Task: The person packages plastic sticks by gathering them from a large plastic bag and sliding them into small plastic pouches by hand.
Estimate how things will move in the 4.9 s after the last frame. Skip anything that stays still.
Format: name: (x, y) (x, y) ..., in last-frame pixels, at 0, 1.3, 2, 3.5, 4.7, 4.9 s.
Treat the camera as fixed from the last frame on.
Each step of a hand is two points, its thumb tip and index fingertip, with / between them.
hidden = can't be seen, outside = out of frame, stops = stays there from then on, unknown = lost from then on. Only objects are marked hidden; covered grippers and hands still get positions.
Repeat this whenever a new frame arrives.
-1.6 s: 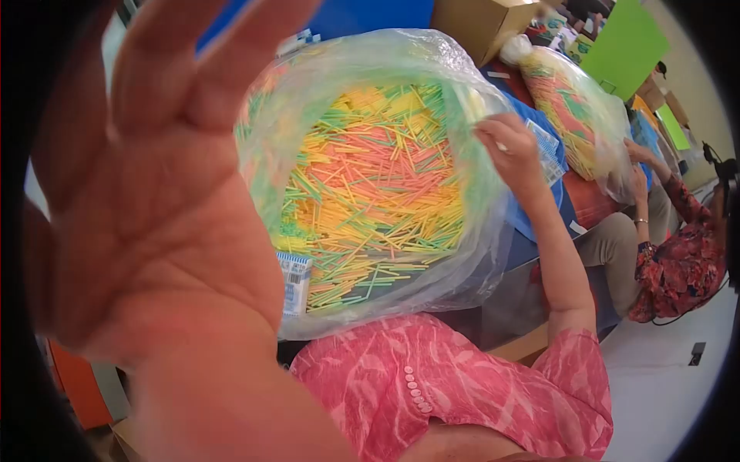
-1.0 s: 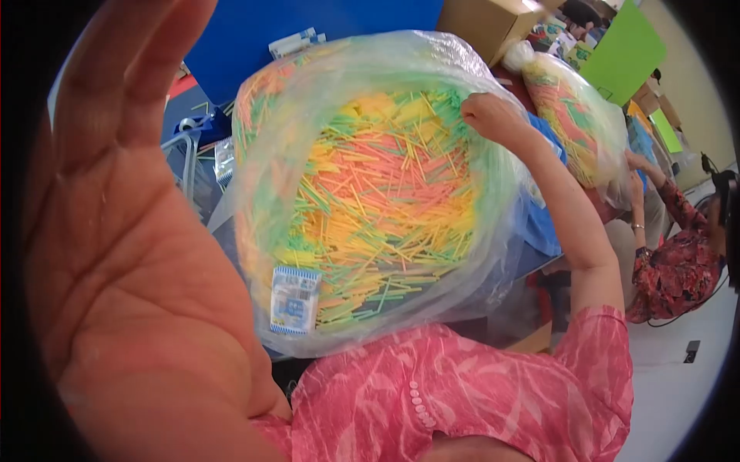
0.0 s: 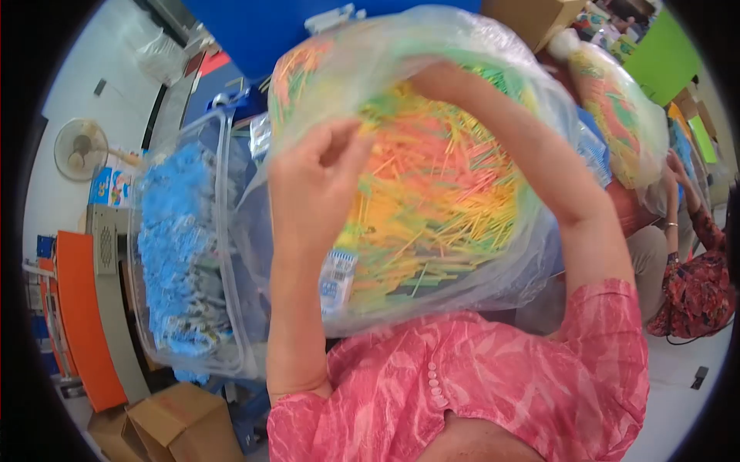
blue and white plastic pouch: (336, 281) (336, 281) (336, 281) (399, 254) (442, 249) (453, 252)
bundle of yellow plastic sticks: hidden (391, 208) (398, 261) hidden (464, 247) (522, 223)
left hand: (370, 145)/(358, 129) (410, 223)/(412, 224) (392, 289)/(362, 259) (408, 258)/(408, 254) (436, 263)/(441, 257) (435, 243)/(442, 249)
right hand: (406, 77)/(400, 72) (389, 226)/(394, 205) (379, 244)/(398, 246) (434, 252)/(435, 246) (443, 213)/(469, 220) (461, 246)/(473, 214)

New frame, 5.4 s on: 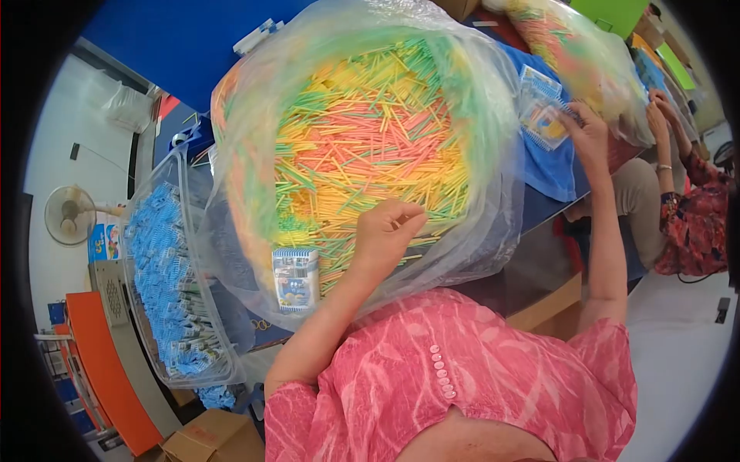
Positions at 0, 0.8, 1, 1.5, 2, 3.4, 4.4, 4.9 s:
left hand: (422, 218)/(421, 212) (405, 205)/(404, 201) (406, 202)/(405, 199) (385, 171)/(384, 165) (396, 173)/(391, 156) (397, 220)/(379, 203) unknown
right hand: (562, 116)/(562, 107) (405, 89)/(408, 90) (407, 85)/(411, 86) (407, 80)/(407, 76) (373, 173)/(387, 163) (349, 226)/(368, 214) unknown

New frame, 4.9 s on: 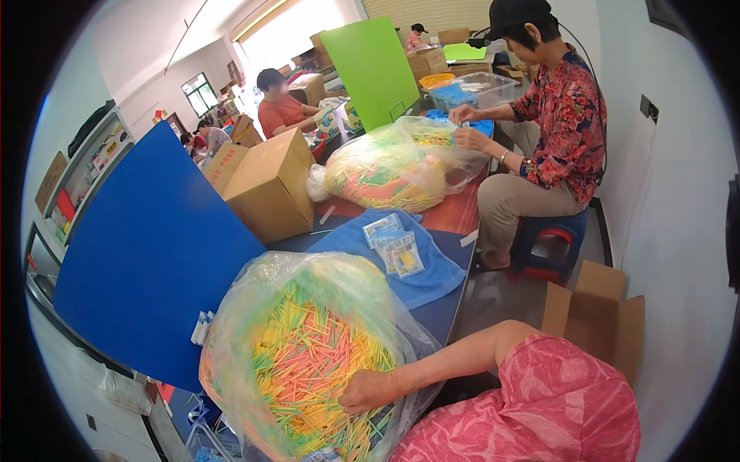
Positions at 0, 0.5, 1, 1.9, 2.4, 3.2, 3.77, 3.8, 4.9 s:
blue and white plastic pouch: hidden hidden (333, 434) (333, 412) (344, 413) (385, 269) (398, 258) stops
bundle of yellow and green plastic sticks: hidden hidden (362, 429) (373, 394) (339, 400) (383, 277) (398, 263) stops

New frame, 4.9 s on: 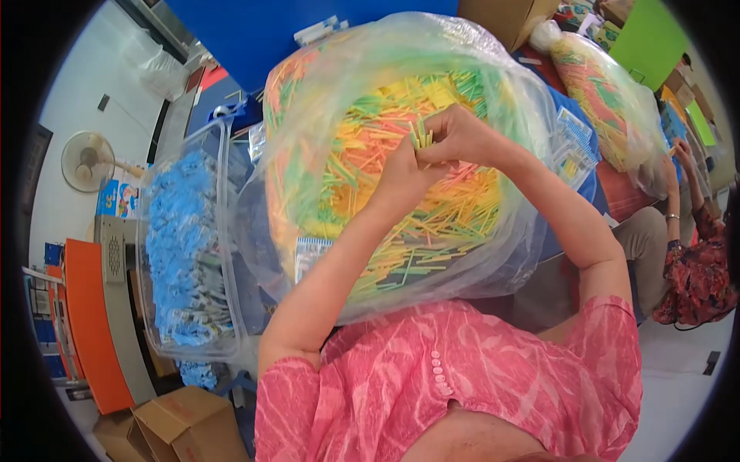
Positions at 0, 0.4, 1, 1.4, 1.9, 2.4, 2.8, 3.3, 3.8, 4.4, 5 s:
blue and white plastic pouch: (311, 258) (311, 258) (311, 258) (311, 258) (311, 258) (311, 258) (311, 258) (318, 271) (318, 273) (310, 272) (373, 229)
bundle of yellow and green plastic sticks: (421, 139) (406, 172) (384, 188) (394, 200) (389, 226) (382, 237) (377, 266) (395, 249) (375, 271) (375, 266) (397, 250)
left hand: (445, 164)/(433, 146) (423, 197)/(424, 193) (406, 193)/(411, 200) (415, 206)/(419, 220) (389, 190)/(405, 187) (395, 222)/(406, 215) (388, 282)/(367, 252) (310, 271)/(287, 261) (297, 263)/(295, 265) (284, 260)/(288, 256) (361, 236)/(364, 232)
right hand: (426, 155)/(437, 153) (407, 188)/(427, 177) (412, 171)/(392, 156) (403, 184)/(380, 162) (392, 255)/(357, 180) (387, 267)/(360, 218) (362, 251)/(381, 248) (371, 253)/(388, 252) (350, 263)/(370, 255) (348, 260)/(368, 245) (412, 248)/(428, 244)

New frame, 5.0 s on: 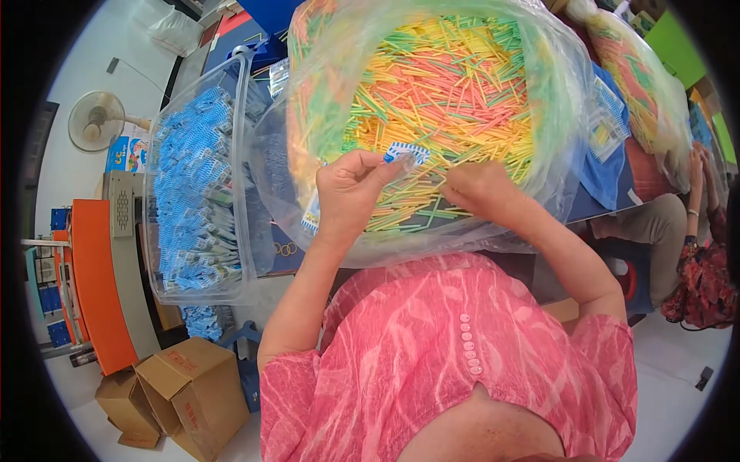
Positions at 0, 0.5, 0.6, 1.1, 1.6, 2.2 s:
blue and white plastic pouch: (405, 159) (427, 186) (427, 185) (459, 147) (627, 141) (615, 121)
bundle of yellow and green plastic sticks: (429, 184) (456, 167) (450, 169) (555, 150) (619, 144) (613, 125)
left hand: (393, 164)/(395, 160) (418, 187)/(423, 181) (421, 189)/(426, 183) (444, 155)/(449, 163) (506, 158)/(508, 149) (474, 152)/(476, 143)
right hand: (444, 186)/(460, 183) (434, 134)/(459, 145) (428, 136)/(453, 145) (468, 172)/(476, 129) (625, 142)/(626, 133) (513, 66)/(512, 65)

